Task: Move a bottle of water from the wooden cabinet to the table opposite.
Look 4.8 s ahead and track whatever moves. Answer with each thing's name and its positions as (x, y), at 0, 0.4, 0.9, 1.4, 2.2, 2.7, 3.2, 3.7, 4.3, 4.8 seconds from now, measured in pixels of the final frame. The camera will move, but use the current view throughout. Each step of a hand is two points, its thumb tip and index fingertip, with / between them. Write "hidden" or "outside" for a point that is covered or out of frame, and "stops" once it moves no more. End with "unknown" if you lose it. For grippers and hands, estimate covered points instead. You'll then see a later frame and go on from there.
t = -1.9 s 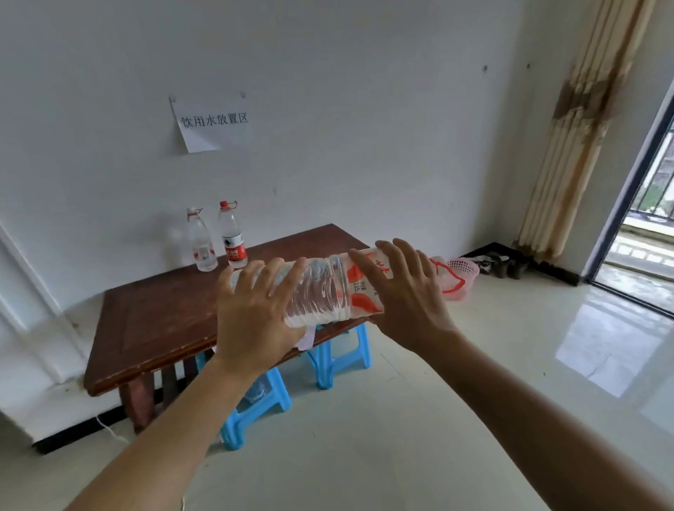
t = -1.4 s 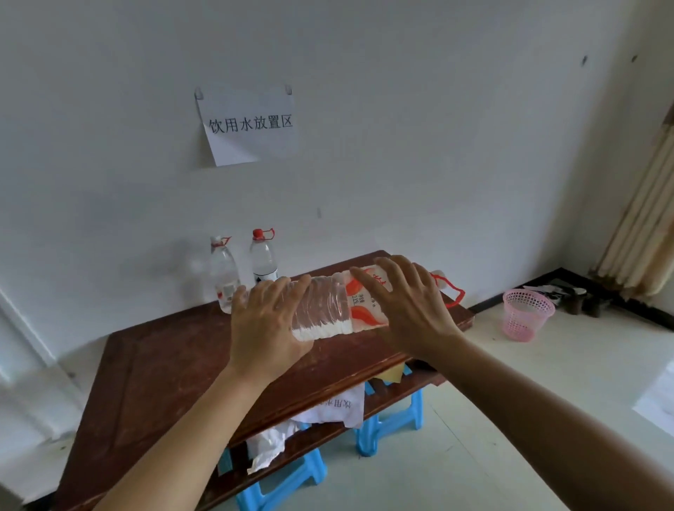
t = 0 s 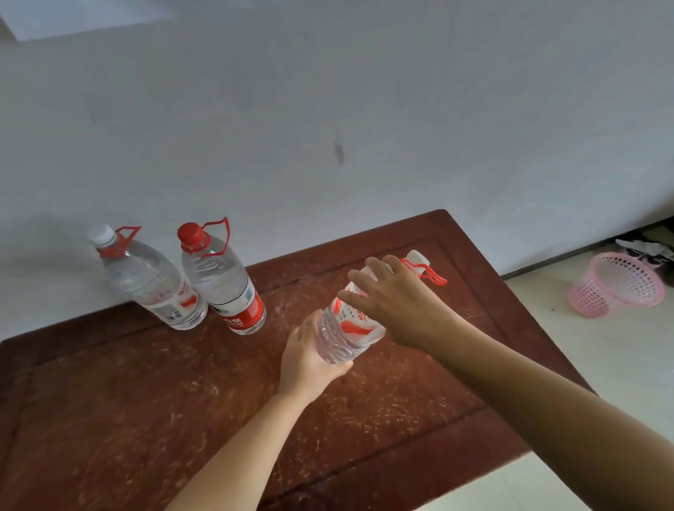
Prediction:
large ribbed water bottle with red and white label: (363, 313) (357, 326) (347, 304) (292, 254) (263, 267) (266, 282) hidden hidden hidden hidden
left hand: (359, 359)/(331, 311) (351, 363)/(328, 316) (343, 346)/(322, 303) (279, 315)/(266, 293) (219, 328)/(203, 303) outside unknown
right hand: (386, 322)/(342, 285) (381, 290)/(446, 254) (380, 255)/(384, 261) (298, 211)/(312, 207) (270, 288)/(314, 236) (100, 437)/(89, 377) unknown

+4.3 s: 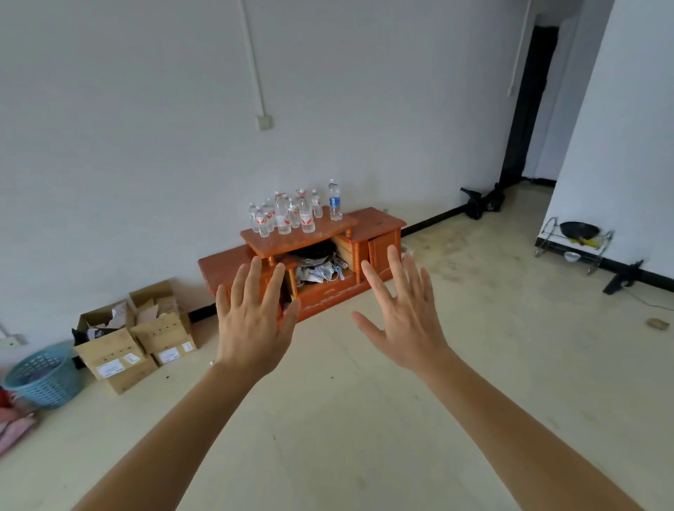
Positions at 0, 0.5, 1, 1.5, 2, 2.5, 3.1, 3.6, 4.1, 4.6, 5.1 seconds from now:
smooth water bottle with red handle and red and white label: (306, 215) (306, 215) (306, 215) (306, 215) (306, 215) (310, 214) (331, 229) (318, 223) (287, 221) (238, 246) (175, 297)
left hand: (295, 299)/(277, 268) (268, 228)/(257, 215) (282, 197)/(274, 187) (288, 187)/(280, 179) (289, 198)/(283, 190) (307, 216)/(299, 209) (322, 222)/(320, 218) (313, 215)/(307, 209) (289, 209)/(278, 205) (253, 232)/(233, 227) (208, 275)/(186, 272)
right hand: (355, 309)/(368, 261) (309, 233)/(316, 202) (315, 203)/(321, 183) (314, 189)/(316, 170) (304, 192)/(295, 178) (312, 201)/(307, 196) (334, 212)/(338, 207) (322, 206)/(326, 199) (296, 207)/(284, 196) (255, 225)/(237, 219) (198, 264)/(174, 256)

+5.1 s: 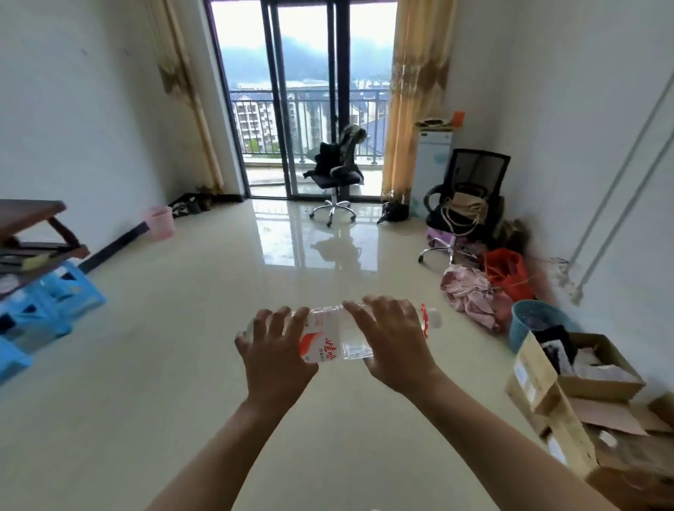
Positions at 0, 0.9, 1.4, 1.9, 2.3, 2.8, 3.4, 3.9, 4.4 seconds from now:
smooth water bottle with red handle and red and white label: (337, 333) (22, 222) outside outside outside outside outside outside outside
left hand: (313, 363)/(304, 320) (22, 244)/outside outside outside outside outside outside outside outside
right hand: (376, 362)/(353, 309) (69, 227)/(22, 192) (35, 186)/(1, 154) outside outside outside outside outside outside

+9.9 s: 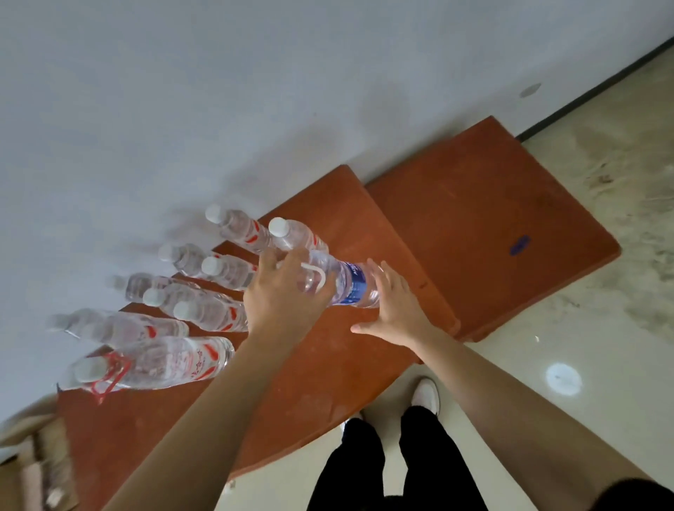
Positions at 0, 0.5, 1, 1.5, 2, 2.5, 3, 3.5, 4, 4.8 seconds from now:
water bottle with blue label and white handle: (335, 282) (297, 328) (289, 353) outside outside outside hidden hidden hidden hidden
left hand: (330, 270)/(306, 257) (287, 353)/(253, 321) (286, 394)/(240, 354) outside outside unknown
right hand: (350, 329)/(371, 260) (326, 324)/(326, 291) (314, 348)/(301, 308) outside outside outside unknown

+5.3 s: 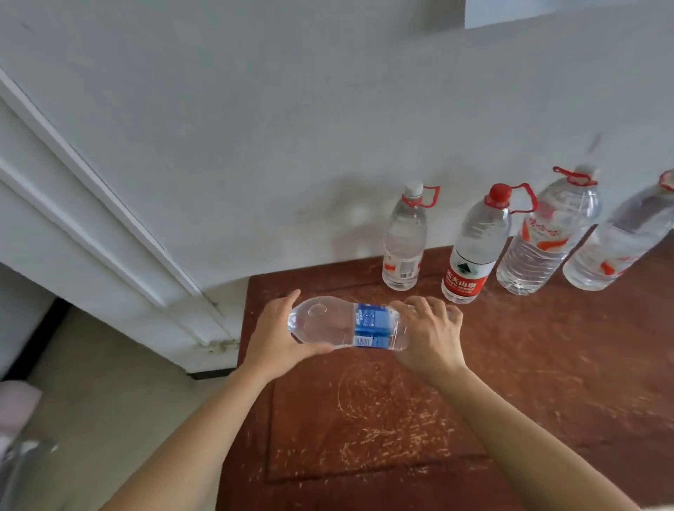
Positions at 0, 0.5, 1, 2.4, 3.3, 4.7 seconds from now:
water bottle with blue label and white handle: (345, 323) (315, 269) (348, 245) hidden hidden hidden
left hand: (334, 342)/(300, 290) (279, 236)/(281, 233) (344, 215)/(343, 197) unknown
right hand: (386, 344)/(395, 306) (336, 298)/(348, 270) (336, 285)/(361, 259) unknown

